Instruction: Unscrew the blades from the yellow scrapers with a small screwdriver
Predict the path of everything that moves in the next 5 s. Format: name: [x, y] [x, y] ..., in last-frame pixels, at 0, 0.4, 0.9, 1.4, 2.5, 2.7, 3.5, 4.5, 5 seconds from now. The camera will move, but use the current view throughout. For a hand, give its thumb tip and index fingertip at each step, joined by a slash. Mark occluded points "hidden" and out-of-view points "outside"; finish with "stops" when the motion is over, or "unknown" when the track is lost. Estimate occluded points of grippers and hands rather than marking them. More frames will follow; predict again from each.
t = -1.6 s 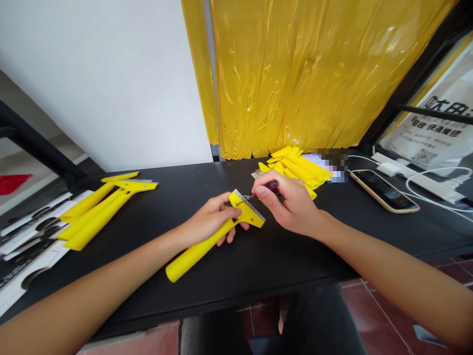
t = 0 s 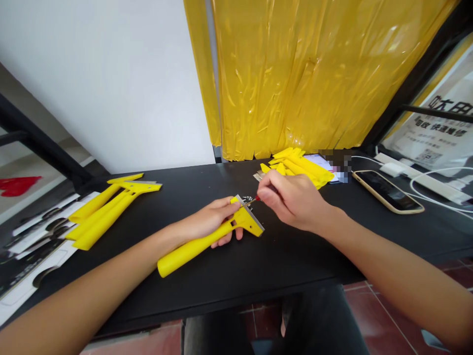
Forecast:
left hand: [246, 201]/[247, 217] [242, 198]/[246, 217] [244, 199]/[247, 219] [244, 199]/[248, 219] [241, 214]/[248, 210] [241, 213]/[247, 211] [240, 211]/[247, 212] [236, 191]/[245, 212] [240, 196]/[242, 209]
right hand: [260, 193]/[264, 195] [260, 188]/[269, 195] [266, 199]/[251, 194] [262, 192]/[251, 183] [262, 191]/[252, 182] [258, 195]/[255, 191] [256, 194]/[252, 188] [259, 199]/[247, 187] [260, 196]/[250, 185]

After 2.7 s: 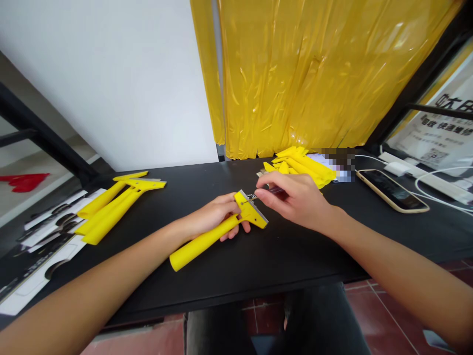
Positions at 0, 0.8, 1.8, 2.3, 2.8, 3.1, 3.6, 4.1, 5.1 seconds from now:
yellow scraper: [217, 234] [215, 234] [215, 233] [216, 233] [211, 214] [211, 202] [228, 179] [222, 188] [223, 191]
small screwdriver with dark red handle: [265, 193] [267, 192] [267, 195] [267, 194] [272, 183] [269, 177] [277, 161] [267, 179] [263, 188]
metal scraper blade: [255, 206] [254, 206] [251, 203] [252, 204] [244, 178] [236, 164] [238, 172] [243, 180] [244, 183]
left hand: [244, 210]/[250, 208] [243, 208]/[250, 209] [239, 188]/[248, 209] [243, 194]/[245, 206] [242, 190]/[239, 184] [234, 183]/[231, 183] [228, 187]/[233, 179] [231, 195]/[235, 187] [232, 197]/[237, 191]
right hand: [261, 192]/[259, 189] [260, 191]/[256, 186] [262, 196]/[251, 184] [263, 193]/[253, 182] [266, 190]/[264, 188] [266, 184]/[261, 182] [290, 160]/[279, 164] [265, 181]/[261, 184] [259, 192]/[258, 194]

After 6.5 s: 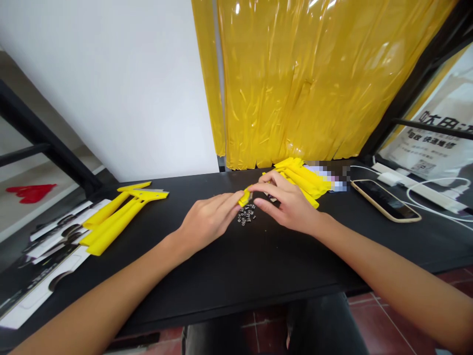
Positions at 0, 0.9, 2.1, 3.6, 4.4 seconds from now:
yellow scraper: [241, 200] [218, 230] [221, 223] [302, 174] hidden
yellow scraper: [123, 221] [123, 221] [123, 221] [131, 214] [134, 214]
left hand: [238, 210]/[246, 197] [241, 202]/[243, 207] [231, 195]/[237, 199] [165, 199]/[148, 195] [155, 203]/[152, 197]
right hand: [260, 201]/[252, 191] [261, 189]/[258, 194] [290, 176]/[289, 175] [306, 171]/[310, 169] [300, 176]/[309, 172]

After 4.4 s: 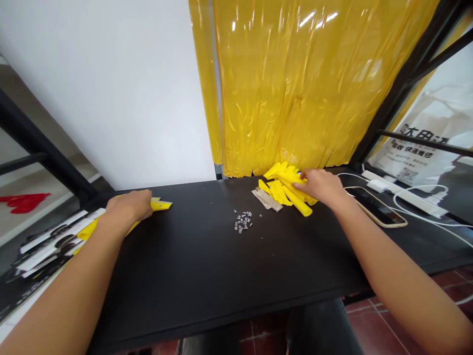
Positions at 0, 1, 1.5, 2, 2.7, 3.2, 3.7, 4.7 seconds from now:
small screwdriver with dark red handle: hidden hidden hidden hidden [275, 187] [267, 186] [265, 197] [265, 192]
yellow scraper: [132, 225] [173, 217] [185, 218] [194, 229] [199, 225] [204, 214] [202, 228] [201, 228]
left hand: [152, 213]/[149, 207] [197, 197]/[197, 190] [210, 199]/[210, 196] [225, 201]/[214, 211] [227, 207]/[217, 218] [218, 207]/[220, 211] [229, 204]/[228, 216] [221, 196]/[218, 201]
right hand: [294, 183]/[302, 179] [289, 190]/[300, 190] [287, 195]/[298, 193] [290, 174]/[293, 176] [291, 171]/[280, 180] [281, 179]/[272, 182] [274, 202]/[266, 198] [273, 195]/[267, 191]

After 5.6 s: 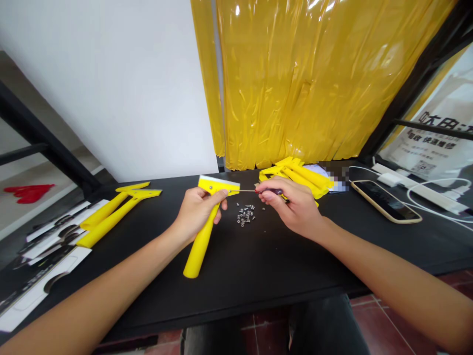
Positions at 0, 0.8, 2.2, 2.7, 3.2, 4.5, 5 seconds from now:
small screwdriver with dark red handle: [262, 191] [263, 193] [264, 199] stops
yellow scraper: [207, 224] [215, 237] [208, 234] stops
left hand: [231, 192]/[225, 201] [239, 205]/[233, 215] [237, 204]/[228, 215] [237, 204]/[231, 215] [238, 205]/[233, 213] [237, 204]/[234, 211] [237, 203]/[234, 210]
right hand: [264, 196]/[257, 193] [259, 190]/[265, 193] [259, 199]/[251, 192] [258, 203]/[247, 191] [256, 201]/[253, 192] [260, 198]/[254, 187] [256, 203]/[250, 191]

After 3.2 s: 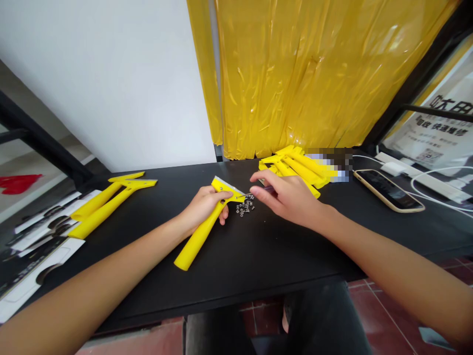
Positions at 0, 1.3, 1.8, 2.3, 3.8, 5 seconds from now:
small screwdriver with dark red handle: [263, 190] [264, 190] [264, 190] [264, 187] [264, 178] [269, 171]
yellow scraper: [205, 225] [206, 225] [205, 224] [206, 225] [206, 221] [204, 213]
left hand: [237, 194]/[232, 204] [236, 194]/[232, 201] [236, 193]/[232, 200] [236, 194]/[228, 201] [240, 200]/[239, 182] [232, 186]/[228, 173]
right hand: [256, 190]/[253, 181] [260, 187]/[254, 175] [256, 192]/[250, 179] [259, 190]/[254, 183] [264, 165]/[266, 176] [275, 169]/[267, 175]

